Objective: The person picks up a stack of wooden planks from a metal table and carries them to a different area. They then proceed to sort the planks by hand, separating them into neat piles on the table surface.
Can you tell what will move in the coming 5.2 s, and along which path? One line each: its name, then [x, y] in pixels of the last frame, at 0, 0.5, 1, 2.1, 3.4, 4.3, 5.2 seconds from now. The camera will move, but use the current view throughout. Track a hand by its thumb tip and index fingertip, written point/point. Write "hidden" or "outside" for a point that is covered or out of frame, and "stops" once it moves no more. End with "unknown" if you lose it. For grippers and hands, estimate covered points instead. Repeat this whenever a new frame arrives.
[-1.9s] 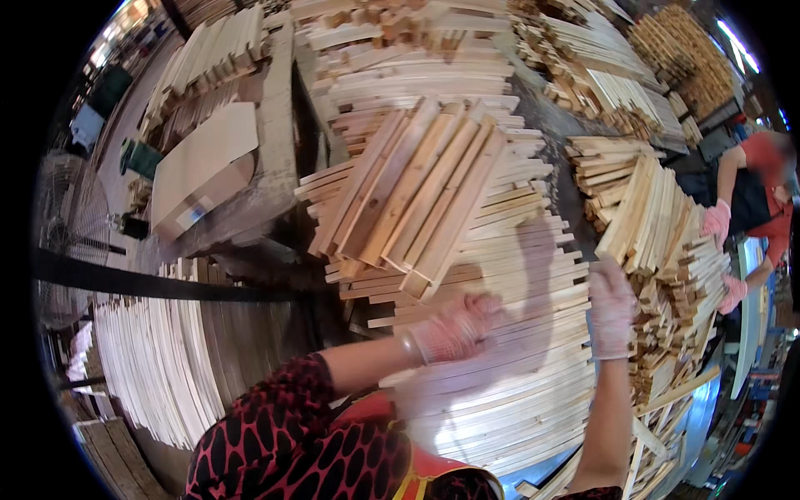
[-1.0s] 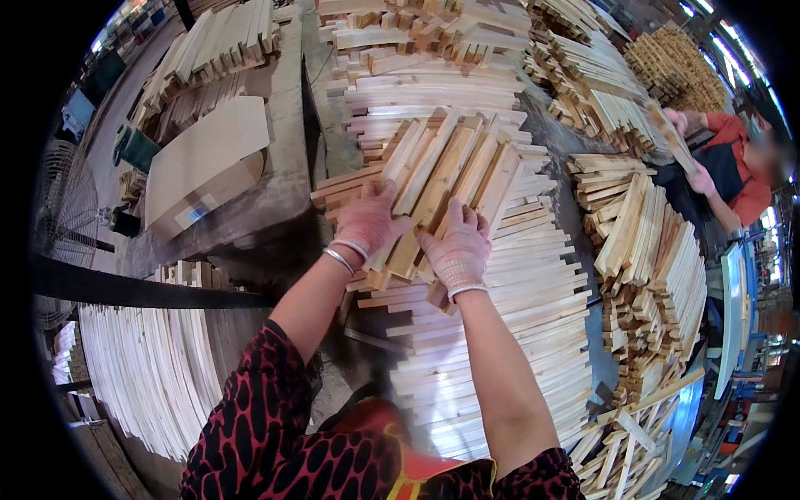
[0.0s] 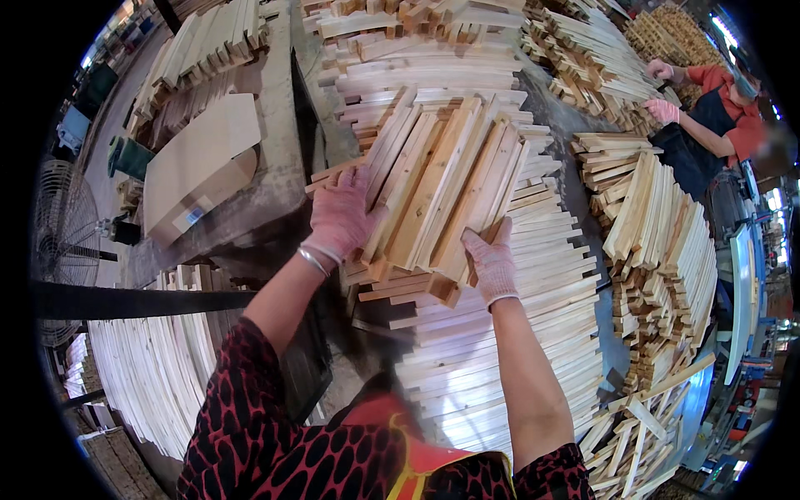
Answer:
bundle of wooden planks: [450, 194] [484, 205] [512, 230] [521, 328] [546, 379] [544, 367] [539, 367]
left hand: [384, 210]/[366, 173] [473, 232]/[454, 194] [507, 264]/[487, 207] [493, 347]/[487, 314] [493, 347]/[499, 303] [515, 375]/[525, 332] [479, 304]/[491, 268]
right hand: [466, 235]/[497, 216] [482, 241]/[494, 223] [503, 269]/[510, 248] [530, 359]/[538, 345] [534, 390]/[567, 381] [525, 380]/[564, 376] [520, 383]/[562, 377]

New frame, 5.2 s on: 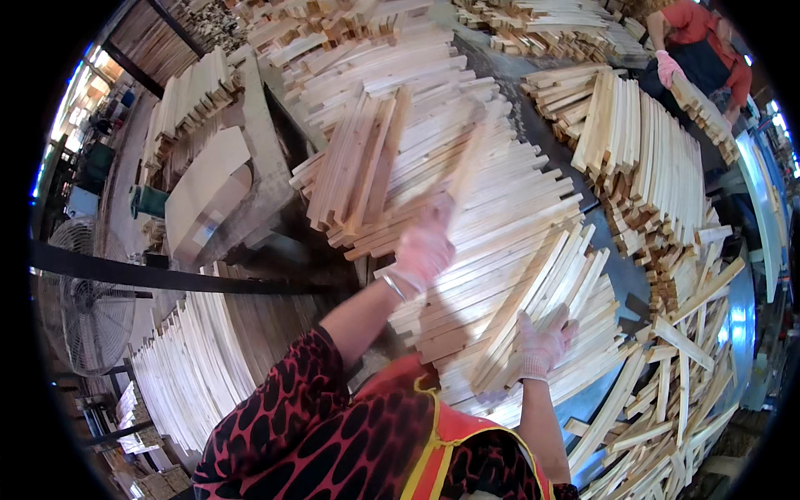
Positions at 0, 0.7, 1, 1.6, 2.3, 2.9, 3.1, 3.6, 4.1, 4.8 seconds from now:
bundle of wooden planks: [540, 300] [540, 287] [540, 287] [540, 287] [512, 293] [630, 197] [672, 155] [666, 165] [670, 167] [675, 170]
small bundle of wooden planks: [356, 160] [357, 157] [354, 156] [452, 205] [484, 276] [610, 159] [655, 120] [655, 138] hidden hidden
wide bundle of pale planks: hidden hidden hidden hidden hidden [544, 325] [544, 325] [544, 325] [538, 337] [530, 347]
left hand: [447, 238]/[447, 201] [365, 165]/[333, 147] [351, 168]/[331, 162] [426, 239]/[420, 216] [469, 288]/[450, 263] [600, 170]/[597, 143] [652, 124]/[644, 113] [643, 139]/[634, 117] [397, 235]/[377, 204] [426, 360]/[421, 329]
right hand: [521, 318]/[568, 306] [489, 265]/[517, 244] [363, 179]/[381, 152] [436, 254]/[474, 227] [527, 336]/[549, 329] [638, 258]/[646, 249] [689, 201]/[692, 196] [675, 199]/[689, 202] [550, 404]/[562, 404] [562, 396]/[565, 395]

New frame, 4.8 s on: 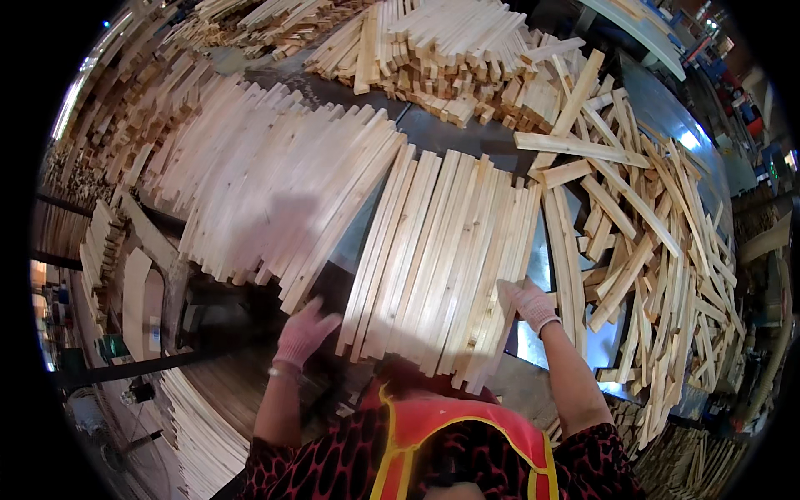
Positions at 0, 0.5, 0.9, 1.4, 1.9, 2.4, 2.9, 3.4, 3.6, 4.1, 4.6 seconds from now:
wide bundle of pale planks: [440, 262] [426, 247] [402, 90] [441, 47] [457, 34] [454, 20] stops
wooden plank: [581, 147] [581, 147] [581, 147] [581, 147] [557, 97] [524, 186] [511, 229] [349, 209] [350, 218] hidden hidden
wooden plank: hidden hidden hidden hidden hidden hidden [557, 223] [503, 219] [457, 233] [369, 193] [362, 209]
wooden plank: hidden hidden hidden hidden hidden [577, 137] [577, 137] [577, 137] [577, 137] [568, 114] [426, 203]
pair of wooden planks: [565, 262] [565, 262] [565, 262] [565, 262] [565, 262] [565, 262] [565, 262] [565, 262] [565, 262] [565, 262] [555, 237]
left hand: [341, 330]/[326, 307] [360, 311]/[340, 257] [318, 161]/[291, 99] [427, 36]/[412, 32] [430, 38]/[429, 41] [473, 180]/[469, 157] [489, 278]/[486, 271] [362, 264]/[349, 233] [422, 274]/[417, 262] [361, 251]/[348, 218] [404, 256]/[403, 225]
right hand: [501, 285]/[513, 284] [491, 290]/[496, 286] [491, 119]/[494, 107] [502, 14]/[500, 8] [536, 85]/[545, 68] [491, 216]/[482, 201] [554, 228]/[552, 223] [459, 271]/[459, 266] [401, 309]/[401, 302] [559, 185]/[573, 178] [545, 262]/[572, 238]

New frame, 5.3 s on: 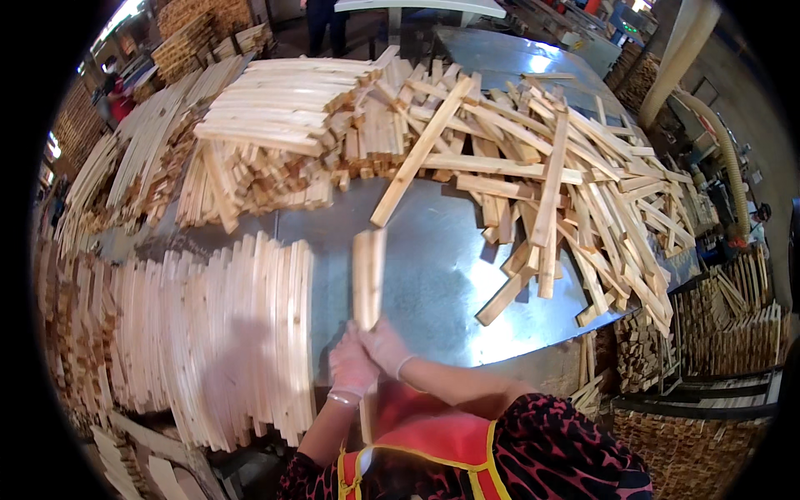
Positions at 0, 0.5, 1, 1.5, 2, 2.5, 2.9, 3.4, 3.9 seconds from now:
wooden plank: [359, 306] [315, 310] hidden hidden hidden hidden hidden hidden hidden
pair of wooden planks: [371, 300] [318, 317] hidden hidden hidden hidden hidden hidden hidden
wooden plank: [421, 150] [421, 150] [431, 139] [431, 239] [324, 328] [335, 322] hidden hidden hidden
wooden plank: [506, 125] [506, 125] [492, 121] [454, 257] [336, 320] [344, 322] hidden hidden hidden
wooden plank: [500, 166] [500, 166] [500, 166] [500, 166] [500, 166] [489, 170] [435, 249] [404, 303] [346, 322]
wooden plank: hidden [550, 240] [550, 240] [550, 240] [550, 240] [550, 240] [546, 247] [422, 307] [357, 325]
left hand: [382, 358]/[355, 329] [355, 302]/[330, 271] [408, 219]/[386, 196] [441, 340]/[426, 313] [380, 397]/[345, 371] [443, 359]/[423, 326] [454, 305]/[444, 293] [421, 379]/[398, 353] [377, 386]/[350, 360]
right hand: [362, 331]/[370, 317] [548, 199]/[564, 173] [525, 142]/[525, 115] [443, 324]/[447, 308] [350, 369]/[352, 340] [535, 182]/[540, 168] [535, 224]/[556, 199] [417, 361]/[415, 340] [392, 294]/[389, 277]

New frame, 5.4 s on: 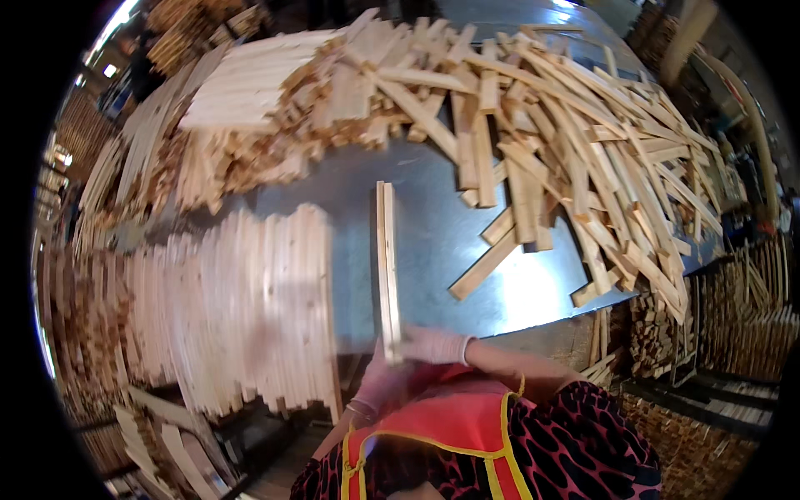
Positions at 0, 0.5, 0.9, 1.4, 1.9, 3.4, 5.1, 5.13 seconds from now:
wide bundle of pale planks: hidden hidden hidden hidden hidden [302, 314] [347, 318] [351, 316]
wooden plank: [388, 272] [340, 299] hidden hidden hidden hidden hidden hidden
wooden plank: hidden [659, 280] [663, 278] [599, 301] [571, 257] [414, 274] hidden hidden
wooden plank: hidden hidden hidden [659, 300] [645, 284] [425, 303] hidden hidden
left hand: [409, 358]/[395, 335] [388, 377]/[363, 340] [528, 347]/[547, 308] [546, 314]/[556, 289] [512, 325]/[507, 289] [425, 317]/[405, 307] [345, 395]/[357, 396] [365, 400]/[378, 404]
right hand: [399, 335]/[405, 308] [396, 317]/[394, 296] [642, 274]/[646, 261] [656, 327]/[677, 316] [654, 289]/[657, 278] [434, 341]/[440, 328] [398, 282]/[408, 256] [400, 274]/[414, 248]

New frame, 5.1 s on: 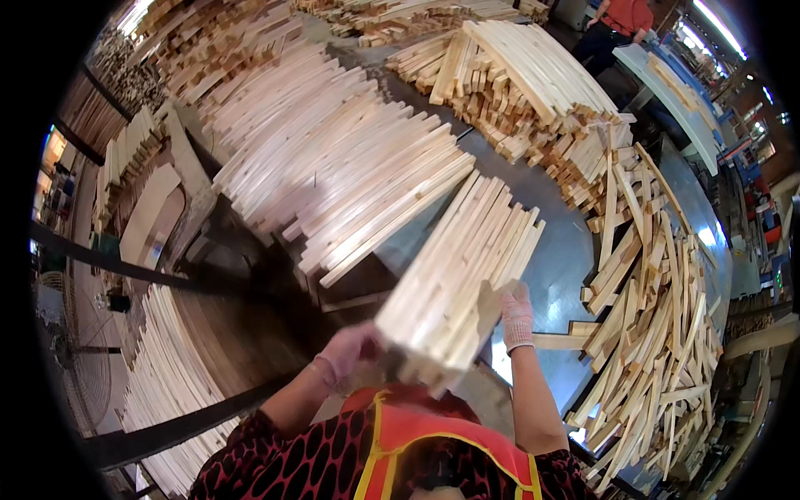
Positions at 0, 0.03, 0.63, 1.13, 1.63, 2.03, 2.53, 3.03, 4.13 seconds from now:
wide bundle of pale planks: [460, 278] [464, 280] [501, 262] [504, 255] [444, 262] [434, 247] [462, 265] [538, 171] [570, 49]
left hand: [369, 321]/[373, 331] [383, 341]/[383, 354] [478, 254]/[455, 229] [462, 229]/[470, 191] [354, 226]/[352, 197] [311, 264]/[320, 264] [394, 293]/[389, 255] [444, 206]/[434, 165] [570, 89]/[588, 67]
right hand: [498, 294]/[515, 285] [504, 290]/[521, 285] [516, 282]/[520, 283] [549, 279]/[571, 259] [474, 311]/[492, 292] [470, 296]/[493, 288] [496, 291]/[506, 297] [563, 241]/[574, 227] [597, 112]/[596, 119]

